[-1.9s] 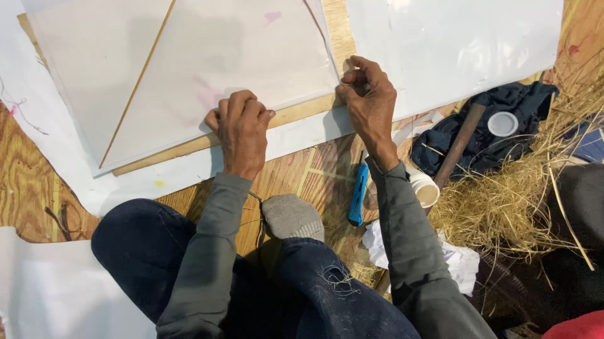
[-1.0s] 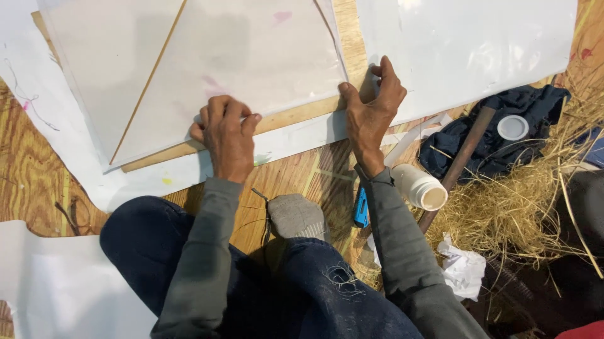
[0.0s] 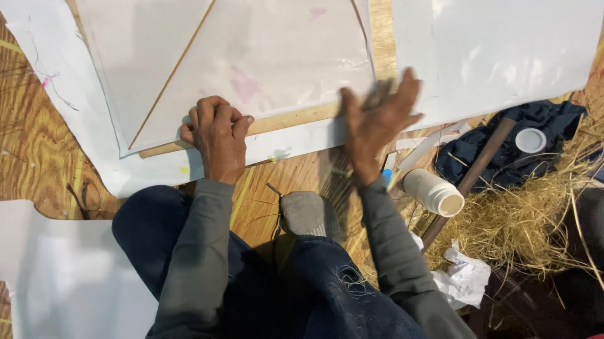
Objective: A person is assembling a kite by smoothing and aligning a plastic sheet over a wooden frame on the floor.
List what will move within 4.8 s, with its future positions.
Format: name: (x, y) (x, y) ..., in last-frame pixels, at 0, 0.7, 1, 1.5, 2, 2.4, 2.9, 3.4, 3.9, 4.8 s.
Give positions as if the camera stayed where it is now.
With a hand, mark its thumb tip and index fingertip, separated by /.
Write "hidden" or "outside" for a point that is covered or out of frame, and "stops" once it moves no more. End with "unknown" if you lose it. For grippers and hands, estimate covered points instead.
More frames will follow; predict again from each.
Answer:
translucent plastic kite with bamboo frame: (222, 47) (243, 41) (243, 42) (244, 45) stops
left hand: (250, 114)/(239, 123) (290, 83)/(279, 91) (283, 93)/(271, 99) (254, 101)/(244, 112) (237, 126)/(229, 129) (209, 141)/(202, 140) (190, 143)/(187, 143) (180, 145)/(183, 142) stops
right hand: (346, 85)/(409, 70) (301, 109)/(302, 81) (297, 106)/(293, 79) (274, 121)/(263, 94) (311, 101)/(326, 60) (311, 100)/(326, 62) (310, 100)/(324, 61) (309, 100)/(323, 62) (296, 107)/(317, 65) (258, 140)/(245, 110)

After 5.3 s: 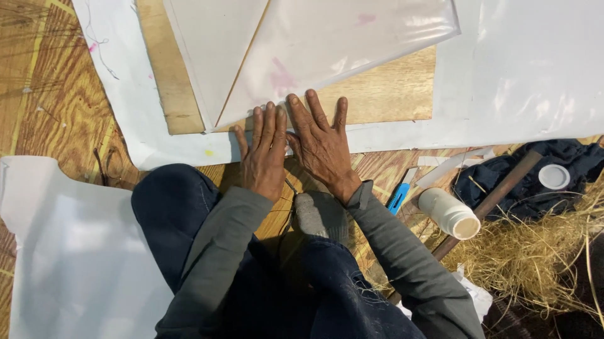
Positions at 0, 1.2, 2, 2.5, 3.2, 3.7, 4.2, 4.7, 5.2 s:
translucent plastic kite with bamboo frame: (287, 42) (286, 43) (288, 43) (288, 42) (292, 34) (262, 35) (248, 34) (253, 35) (249, 32)
left hand: (286, 148)/(280, 112) (284, 148)/(263, 109) (266, 142)/(220, 118) (259, 152)/(230, 117) (266, 145)/(222, 119) (264, 135)/(217, 110) (318, 132)/(297, 88) (320, 133)/(295, 90) (291, 145)/(269, 102)
right hand: (286, 132)/(287, 100) (277, 96)/(322, 65) (354, 61)/(411, 45) (242, 106)/(276, 67) (464, 31)/(506, 10) (429, 58)/(458, 41) (323, 83)/(380, 53) (433, 88)/(485, 79) (395, 85)/(432, 59)

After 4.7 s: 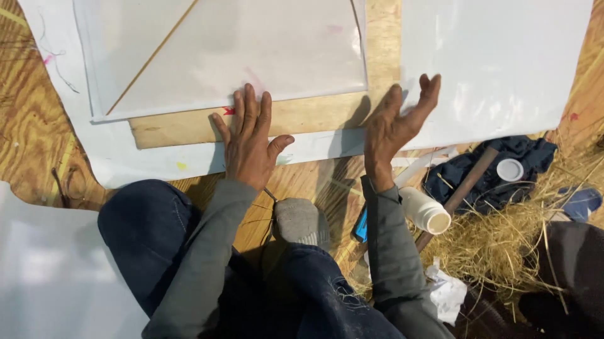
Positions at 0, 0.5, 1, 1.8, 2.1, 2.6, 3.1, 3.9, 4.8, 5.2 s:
translucent plastic kite with bamboo frame: (219, 40) (214, 38) (205, 26) (215, 22) (237, 30) (241, 30) (243, 28) (242, 29) (248, 30) (247, 29)
left hand: (294, 137)/(265, 95) (265, 150)/(240, 108) (275, 133)/(274, 113) (255, 109)/(259, 100) (271, 122)/(270, 123) (278, 132)/(279, 130) (277, 131)/(280, 128) (276, 133)/(279, 128) (283, 132)/(287, 127) (280, 130)/(284, 126)
right hand: (397, 88)/(443, 79) (362, 87)/(395, 61) (345, 91)/(338, 60) (347, 100)/(343, 74) (367, 116)/(370, 92) (376, 126)/(381, 106) (398, 112)/(420, 99) (385, 106)/(412, 91) (391, 111)/(416, 99) (390, 109)/(416, 98)

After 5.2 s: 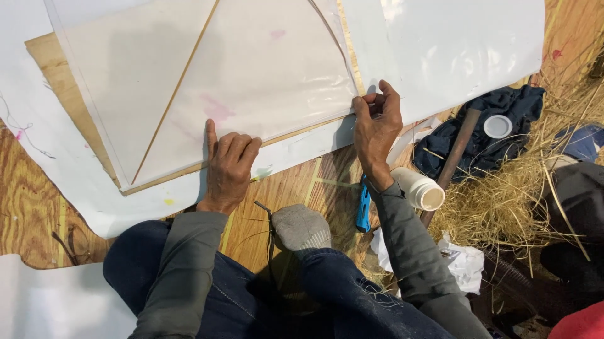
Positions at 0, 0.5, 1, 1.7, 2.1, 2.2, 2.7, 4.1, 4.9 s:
left hand: (256, 147)/(258, 142) (261, 154)/(267, 142) (241, 160)/(266, 140) (248, 152)/(251, 146) (249, 151)/(252, 146) (252, 154)/(259, 147) (249, 158)/(261, 146) (246, 160)/(260, 146) (244, 162)/(260, 146)
right hand: (359, 100)/(381, 84) (356, 108)/(398, 91) (426, 197)/(448, 188) (406, 205)/(424, 200) (409, 199)/(430, 186) (378, 177)/(394, 153) (354, 138)/(363, 108) (297, 155)/(294, 130) (333, 132)/(346, 106)

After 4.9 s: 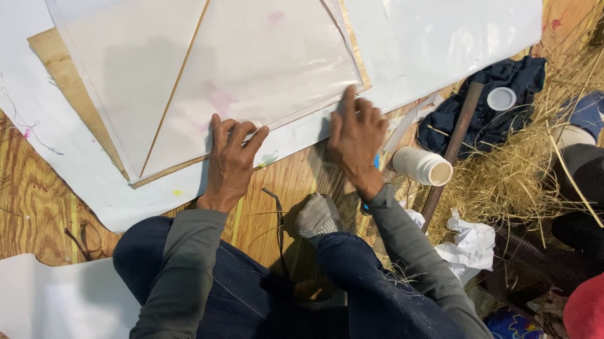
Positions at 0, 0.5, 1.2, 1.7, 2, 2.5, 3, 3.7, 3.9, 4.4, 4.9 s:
left hand: (249, 149)/(264, 131) (250, 147)/(264, 132) (248, 147)/(263, 131) (250, 146)/(262, 132) (255, 143)/(264, 130) (255, 142)/(263, 131) (253, 140)/(261, 131) (250, 141)/(261, 132) (245, 138)/(260, 131) (240, 141)/(259, 132) (240, 143)/(258, 133)
right hand: (336, 113)/(348, 86) (335, 121)/(347, 93) (412, 181)/(431, 179) (417, 169)/(441, 169) (370, 127)/(377, 97) (323, 136)/(319, 105) (286, 151)/(272, 125) (296, 133)/(307, 104) (262, 164)/(261, 131) (278, 151)/(281, 123) (312, 129)/(314, 103)

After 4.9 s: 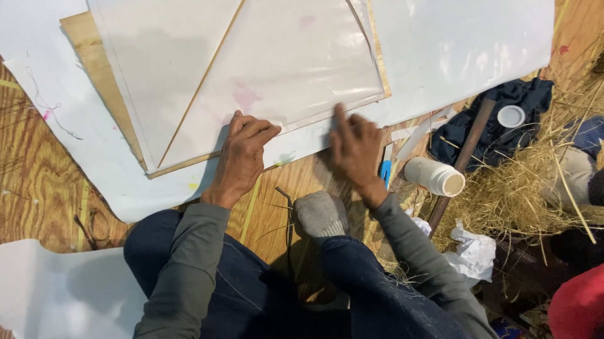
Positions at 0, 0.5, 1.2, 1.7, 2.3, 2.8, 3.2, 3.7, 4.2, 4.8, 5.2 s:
translucent plastic kite with bamboo frame: (228, 52) (227, 52) (229, 53) (229, 52) (238, 57) (240, 59) (241, 60) (240, 63) stops
left hand: (261, 140)/(280, 131) (260, 139)/(279, 130) (260, 135)/(280, 128) (259, 139)/(276, 131) (214, 146)/(205, 110) (208, 153)/(204, 109) (210, 150)/(207, 110) (211, 151)/(207, 110) (210, 150)/(208, 110) (211, 150)/(207, 111) (206, 152)/(203, 108)
right hand: (331, 132)/(335, 106) (372, 115)/(389, 88) (275, 161)/(277, 136) (395, 137)/(403, 117) (416, 194)/(439, 189) (418, 189)/(446, 188) (335, 173)/(347, 146) (265, 166)/(257, 138) (255, 168)/(260, 137) (303, 158)/(303, 133) (423, 191)/(451, 181)

